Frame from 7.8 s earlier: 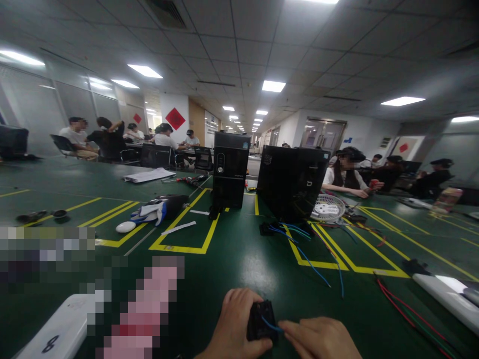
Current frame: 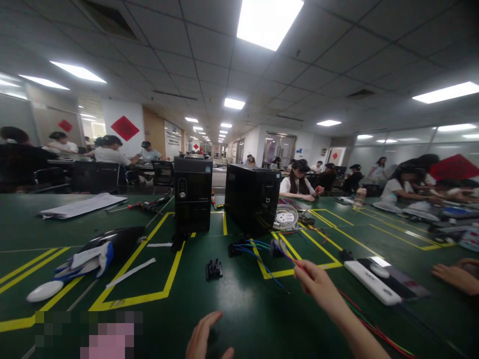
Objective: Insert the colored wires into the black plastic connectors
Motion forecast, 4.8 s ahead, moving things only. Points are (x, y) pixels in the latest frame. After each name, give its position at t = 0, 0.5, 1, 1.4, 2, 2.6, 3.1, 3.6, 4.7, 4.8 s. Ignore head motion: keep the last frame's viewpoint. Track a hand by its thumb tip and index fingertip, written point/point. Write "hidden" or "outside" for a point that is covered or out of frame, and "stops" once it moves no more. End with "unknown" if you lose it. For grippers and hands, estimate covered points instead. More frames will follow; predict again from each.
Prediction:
black connector with colored wires: (278, 248) (228, 355) outside (226, 358) (225, 354) (223, 355) (224, 355) (224, 357) stops
yellow-green wire: hidden hidden outside (237, 354) (240, 349) (238, 354) (241, 344) (239, 350) (243, 347) (242, 347)

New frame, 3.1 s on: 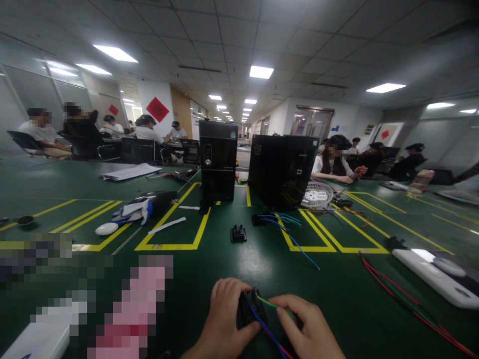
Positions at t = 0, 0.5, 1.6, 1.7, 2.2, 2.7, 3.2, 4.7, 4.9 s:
left hand: (256, 323)/(253, 297) (258, 325)/(254, 298) (261, 331)/(256, 300) stops
right hand: (277, 308)/(264, 309) (277, 319)/(262, 316) (282, 310)/(273, 314) (280, 311)/(271, 315) (283, 315)/(273, 320) (281, 324)/(268, 325) (281, 319)/(269, 321) (286, 315)/(273, 314) (280, 324)/(268, 324)

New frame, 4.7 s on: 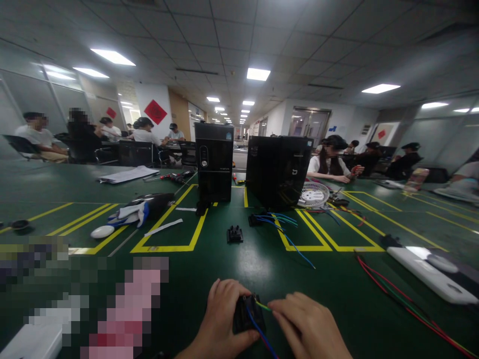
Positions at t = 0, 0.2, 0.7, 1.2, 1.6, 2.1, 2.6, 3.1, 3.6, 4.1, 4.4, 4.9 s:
right hand: (280, 313)/(267, 313) (273, 323)/(262, 323) (279, 314)/(266, 312) (280, 322)/(266, 325) (277, 318)/(264, 318) (278, 314)/(265, 314) (279, 314)/(267, 314) (278, 315)/(268, 321) (278, 318)/(268, 323) (279, 318)/(268, 323) (277, 315)/(266, 316) (280, 314)/(268, 317)

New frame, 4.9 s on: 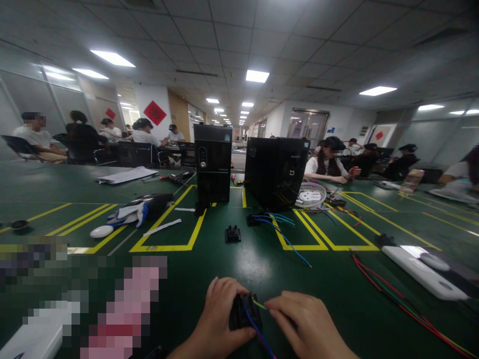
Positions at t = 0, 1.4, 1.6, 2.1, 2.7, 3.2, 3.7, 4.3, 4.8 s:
yellow-green wire: (261, 305) (260, 314) (257, 314) (260, 312) (259, 306) (262, 307) (259, 314) (319, 260) (288, 216)
left hand: (255, 332)/(249, 300) (251, 334)/(249, 301) (252, 331)/(249, 301) (253, 333)/(249, 302) (248, 332)/(248, 301) (250, 335)/(248, 300) (251, 332)/(247, 298) (254, 335)/(249, 298) (252, 314)/(250, 294)
right hand: (276, 310)/(264, 314) (269, 320)/(265, 325) (265, 326)/(262, 329) (268, 319)/(264, 325) (270, 311)/(263, 316) (275, 314)/(269, 322) (272, 324)/(267, 330) (322, 273)/(319, 262) (285, 224)/(286, 215)

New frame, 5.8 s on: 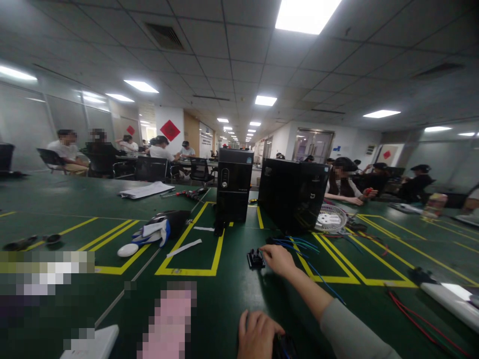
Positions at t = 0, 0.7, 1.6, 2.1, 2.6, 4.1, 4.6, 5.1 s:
black connector with colored wires: (284, 348) (283, 347) (283, 345) (282, 356) (281, 358) (279, 351) stops
yellow-green wire: (261, 253) hidden (279, 261) stops
left hand: (279, 337)/(283, 333) (279, 339)/(283, 333) (281, 342)/(281, 333) outside/(282, 339) outside/(281, 339) outside/(280, 339) stops
right hand: (261, 255)/(261, 250) (259, 251)/(260, 247) (299, 341)/(303, 345) (316, 315)/(304, 318) (318, 331)/(312, 328) outside unknown

